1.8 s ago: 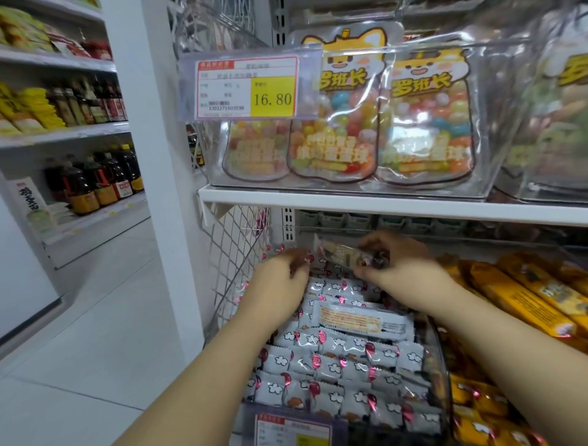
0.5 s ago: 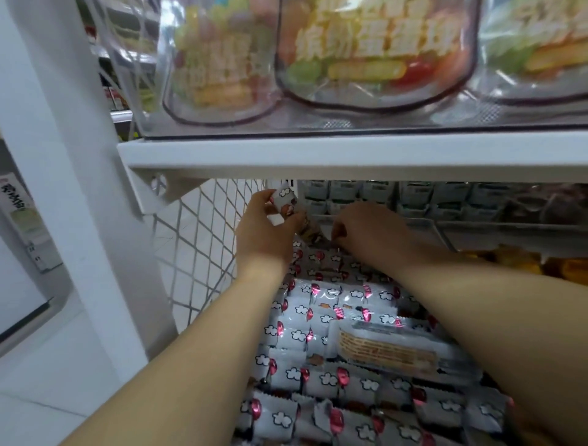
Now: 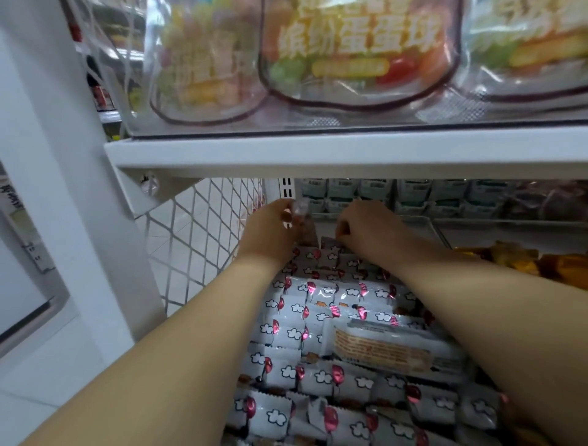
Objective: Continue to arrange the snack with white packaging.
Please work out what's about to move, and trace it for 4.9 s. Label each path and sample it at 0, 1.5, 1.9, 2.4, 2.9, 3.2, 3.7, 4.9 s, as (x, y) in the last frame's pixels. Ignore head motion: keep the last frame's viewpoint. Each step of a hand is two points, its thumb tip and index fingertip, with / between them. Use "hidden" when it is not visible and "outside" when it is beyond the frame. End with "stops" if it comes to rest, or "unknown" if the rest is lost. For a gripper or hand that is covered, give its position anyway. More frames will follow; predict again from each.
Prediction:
white snack bar packet: (395, 351) (395, 351) (373, 347) (351, 267) (343, 276) (325, 293) (333, 261) (330, 250)
left hand: (303, 222)/(301, 199) (279, 286)/(280, 285) (288, 306)/(286, 273) (289, 312)/(285, 273) (287, 333)/(280, 289) (289, 342)/(278, 294) (271, 346)/(274, 307) (238, 275)/(277, 230)
right hand: (344, 233)/(340, 237) (360, 273)/(351, 272) (356, 377)/(338, 318) (341, 280)/(334, 229) (352, 293)/(327, 263) (321, 310)/(313, 304) (334, 254)/(351, 226) (346, 243)/(355, 241)

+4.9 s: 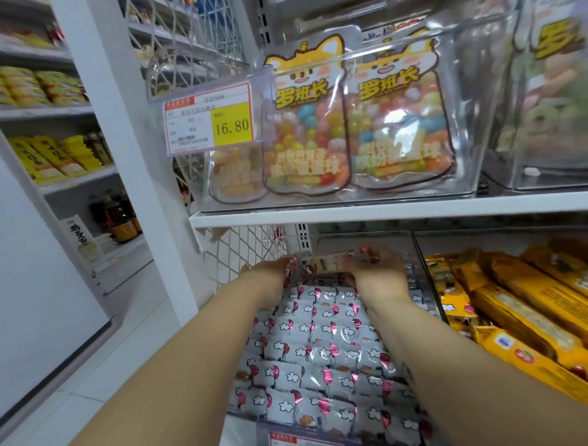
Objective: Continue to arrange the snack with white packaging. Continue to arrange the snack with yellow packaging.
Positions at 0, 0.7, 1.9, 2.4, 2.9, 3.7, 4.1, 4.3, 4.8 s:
white snack bar packet: (331, 263) (291, 256) hidden hidden hidden hidden hidden hidden hidden
yellow snack bar packet: (531, 360) (531, 360) (531, 360) (531, 360) (531, 360) (531, 360) (531, 360) (531, 360) (544, 349)
left hand: (263, 286)/(290, 250) (268, 295)/(269, 236) (282, 278)/(293, 247) (283, 289)/(286, 258) (330, 297)/(326, 280) (361, 345)/(360, 308) (407, 400)/(400, 342) (407, 393)/(400, 338) (469, 343)/(456, 313)
right hand: (341, 257)/(348, 255) (284, 245)/(287, 233) (336, 302)/(330, 279) (345, 309)/(332, 273) (373, 336)/(363, 325) (400, 368)/(404, 368) (421, 392)/(431, 387) (420, 382)/(423, 375) (519, 352)/(488, 335)

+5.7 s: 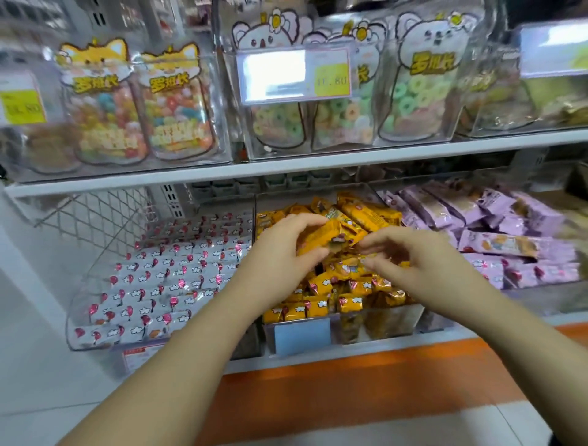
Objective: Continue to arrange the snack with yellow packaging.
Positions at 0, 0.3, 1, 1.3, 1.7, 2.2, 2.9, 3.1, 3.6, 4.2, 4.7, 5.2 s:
yellow snack bar packet: (320, 237) (356, 226) (406, 247) (397, 269) (377, 310) (376, 315) (375, 316) (375, 316) (375, 316) hidden hidden hidden
yellow snack bar packet: (354, 267) (354, 267) (354, 267) (354, 267) (354, 267) (354, 267) (359, 260) (354, 256) (329, 245) (320, 266) (340, 285) (337, 294)
left hand: (329, 245)/(335, 212) (367, 230)/(342, 210) (352, 287)/(355, 269) (354, 290)/(351, 279) (351, 289)/(349, 289) (352, 288)/(354, 285) (318, 268)/(326, 259) (345, 257)/(329, 240) (330, 244)/(319, 221) (317, 259)/(311, 237) (343, 278)/(336, 251) (347, 297)/(338, 273)
right hand: (362, 260)/(354, 246) (378, 258)/(379, 227) (414, 242)/(418, 211) (398, 261)/(395, 230) (368, 286)/(354, 272) (382, 279)/(366, 277) (380, 279)/(374, 258) (362, 273)/(363, 244) (373, 274)/(363, 268) (354, 286)/(353, 291) stops

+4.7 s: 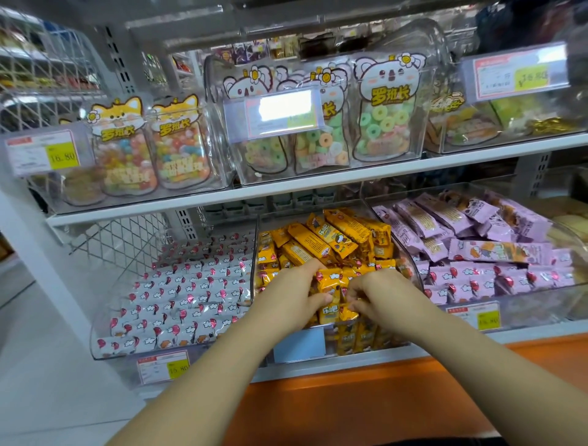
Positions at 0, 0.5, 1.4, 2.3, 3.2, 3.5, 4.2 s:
yellow snack bar packet: (329, 294) (330, 305) (332, 316) hidden hidden hidden hidden
left hand: (333, 288)/(327, 263) (337, 306)/(331, 284) (333, 309)/(325, 307) (286, 289)/(293, 279) (297, 287)/(295, 283) (321, 250)/(320, 230) (326, 217)/(318, 202)
right hand: (343, 298)/(345, 302) (342, 295)/(343, 299) (343, 300)/(344, 305) (324, 287)/(311, 278) (345, 286)/(337, 295) (343, 250)/(344, 243) (350, 255)/(341, 230)

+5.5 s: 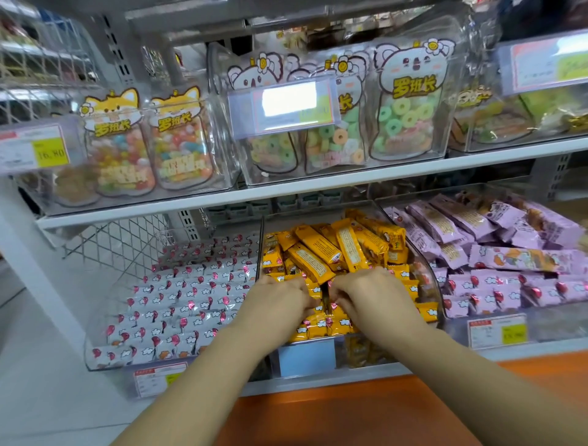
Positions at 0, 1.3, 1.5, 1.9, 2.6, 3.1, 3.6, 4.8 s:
yellow snack bar packet: (350, 246) (359, 256) (361, 249) (395, 262) (360, 256) (350, 273) (343, 279) (353, 288)
left hand: (311, 300)/(321, 288) (355, 261)/(352, 251) (337, 255)/(346, 250) (357, 251)/(370, 257) (358, 269)/(352, 233) (354, 278)/(341, 242) (350, 279)/(333, 251) (360, 285)/(359, 275)
right hand: (335, 290)/(330, 297) (394, 258)/(376, 238) (416, 248)/(411, 221) (415, 248)/(409, 227) (381, 276)/(373, 260) (372, 274)/(375, 284) (384, 272)/(379, 289) (409, 268)/(407, 279)

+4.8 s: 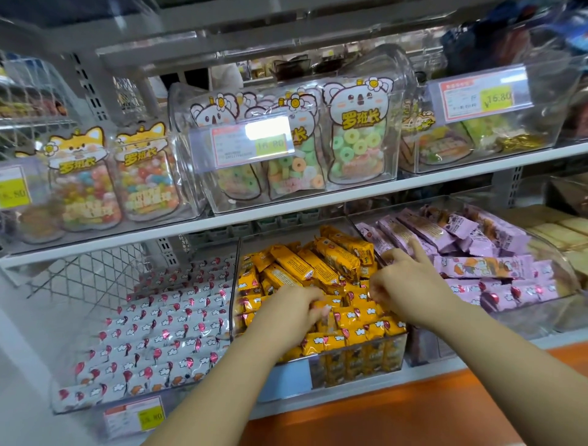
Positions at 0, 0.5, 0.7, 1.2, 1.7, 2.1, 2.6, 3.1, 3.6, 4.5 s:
yellow snack bar packet: (291, 262) (291, 262) (291, 262) (291, 262) (291, 262) (291, 262) (286, 264) (314, 257) (291, 264) (238, 286)
yellow snack bar packet: (280, 278) (280, 278) (280, 278) (280, 278) (280, 278) (280, 278) (281, 282) (294, 267) (273, 270) hidden
left hand: (332, 302)/(332, 292) (336, 301)/(341, 284) (352, 324)/(356, 304) (340, 325)/(353, 305) (272, 331)/(260, 340) (273, 336)/(260, 343) (291, 293)/(293, 276) (292, 272)/(291, 263) (253, 258)/(255, 236) (255, 292)/(257, 257)
right hand: (378, 283)/(377, 294) (366, 294)/(355, 286) (377, 300)/(358, 299) (386, 321)/(372, 324) (338, 351)/(320, 308) (323, 351)/(312, 313) (298, 282)/(296, 256) (329, 269)/(328, 247) (315, 281)/(314, 263) (255, 279)/(247, 251)

